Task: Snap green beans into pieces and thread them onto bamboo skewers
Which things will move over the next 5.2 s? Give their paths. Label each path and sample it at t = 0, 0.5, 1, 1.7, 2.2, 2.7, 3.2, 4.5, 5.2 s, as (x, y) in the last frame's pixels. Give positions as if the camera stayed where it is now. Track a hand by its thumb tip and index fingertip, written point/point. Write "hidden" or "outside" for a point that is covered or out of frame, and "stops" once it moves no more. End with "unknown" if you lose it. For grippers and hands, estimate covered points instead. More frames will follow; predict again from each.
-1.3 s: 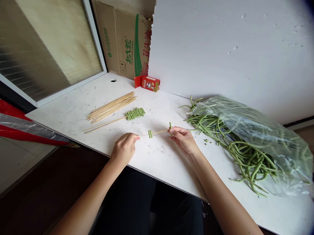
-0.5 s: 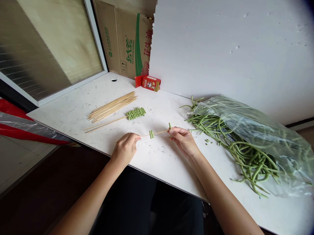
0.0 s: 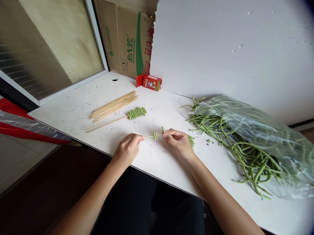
green bean piece: hidden hidden hidden hidden hidden (188, 140) (180, 129) (178, 131) (178, 131)
left hand: (136, 140)/(143, 140) (139, 141)/(146, 140) (141, 140)/(145, 140) stops
right hand: (164, 135)/(164, 135) (160, 138)/(159, 136) (160, 141)/(160, 133) (205, 119)/(193, 121) (189, 148)/(190, 147) (188, 141)/(189, 143) (182, 131)/(178, 131) (181, 131)/(176, 132) (180, 131)/(175, 132)

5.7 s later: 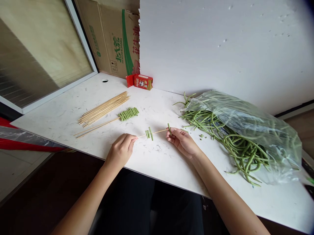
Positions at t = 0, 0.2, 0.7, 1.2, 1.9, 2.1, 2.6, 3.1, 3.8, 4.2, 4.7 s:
bamboo skewer with bean pieces: (148, 134) (147, 134) (147, 134) (147, 135) (147, 135) (147, 135) (147, 135) (148, 136) (148, 136) (151, 138) (153, 139)
green bean piece: (151, 133) (151, 133) (151, 134) (150, 134) (150, 134) (151, 134) (151, 134) (151, 135) (152, 136) (154, 138) (156, 139)
green bean piece: (169, 129) (169, 129) (169, 129) (168, 130) (167, 130) (167, 130) (168, 130) (168, 129) (165, 131) (158, 135) (158, 136)
right hand: (172, 129)/(167, 130) (172, 129)/(167, 130) (171, 129)/(167, 130) (170, 129)/(166, 131) (169, 130)/(165, 132) (169, 130)/(164, 132) (170, 129)/(168, 132) (169, 130)/(166, 133) (166, 132)/(164, 134) (160, 137)/(158, 137) (159, 138)/(158, 139)

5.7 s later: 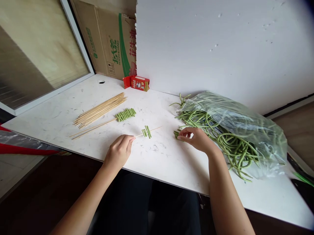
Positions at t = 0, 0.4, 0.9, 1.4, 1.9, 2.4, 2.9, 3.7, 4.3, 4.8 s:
green bean piece: hidden (181, 137) (171, 128) (170, 129) (170, 130) (170, 131) (170, 130) (169, 130) (166, 132) (165, 133)
left hand: (133, 140)/(135, 139) (133, 140)/(136, 140) (134, 141)/(137, 140) (134, 142)/(137, 140) (134, 141)/(138, 141) (133, 141)/(137, 140) (133, 141)/(137, 141) (133, 141)/(137, 141) (126, 142)/(135, 142) (125, 142)/(135, 142)
right hand: (178, 136)/(181, 137) (181, 139)/(182, 140) (174, 128)/(170, 131) (171, 130)/(168, 129) (171, 131)/(168, 132) (171, 131)/(167, 131) (171, 131)/(167, 131) (170, 131)/(166, 131) (168, 132)/(164, 135) (167, 133)/(162, 136)

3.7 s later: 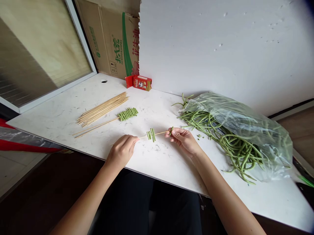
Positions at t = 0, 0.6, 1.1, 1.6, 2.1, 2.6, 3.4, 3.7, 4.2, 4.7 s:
left hand: (135, 141)/(139, 140) (128, 141)/(137, 142) stops
right hand: (172, 131)/(168, 131) (170, 132)/(166, 135) (169, 134)/(164, 136) (168, 134)/(164, 136) (167, 133)/(164, 135) (167, 135)/(164, 137) (169, 133)/(168, 135) (168, 133)/(167, 135) (167, 135)/(167, 137) (167, 136)/(167, 138)

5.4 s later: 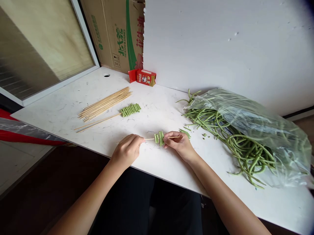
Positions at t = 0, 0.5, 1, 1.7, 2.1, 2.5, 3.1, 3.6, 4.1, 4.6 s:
bamboo skewer with bean pieces: (157, 138) (157, 137) (156, 134) stops
green bean piece: (159, 138) (159, 137) (158, 133) stops
green bean piece: hidden hidden hidden hidden (188, 129) (188, 128) (182, 127) (180, 130) stops
right hand: (163, 139)/(164, 139) (166, 142)/(164, 135) (178, 135)/(181, 132) (190, 134)/(190, 135) (198, 125)/(193, 122) (190, 130)/(189, 127) (182, 128)/(181, 127) (180, 132)/(178, 130) (181, 131)/(177, 131) (180, 130)/(179, 133)

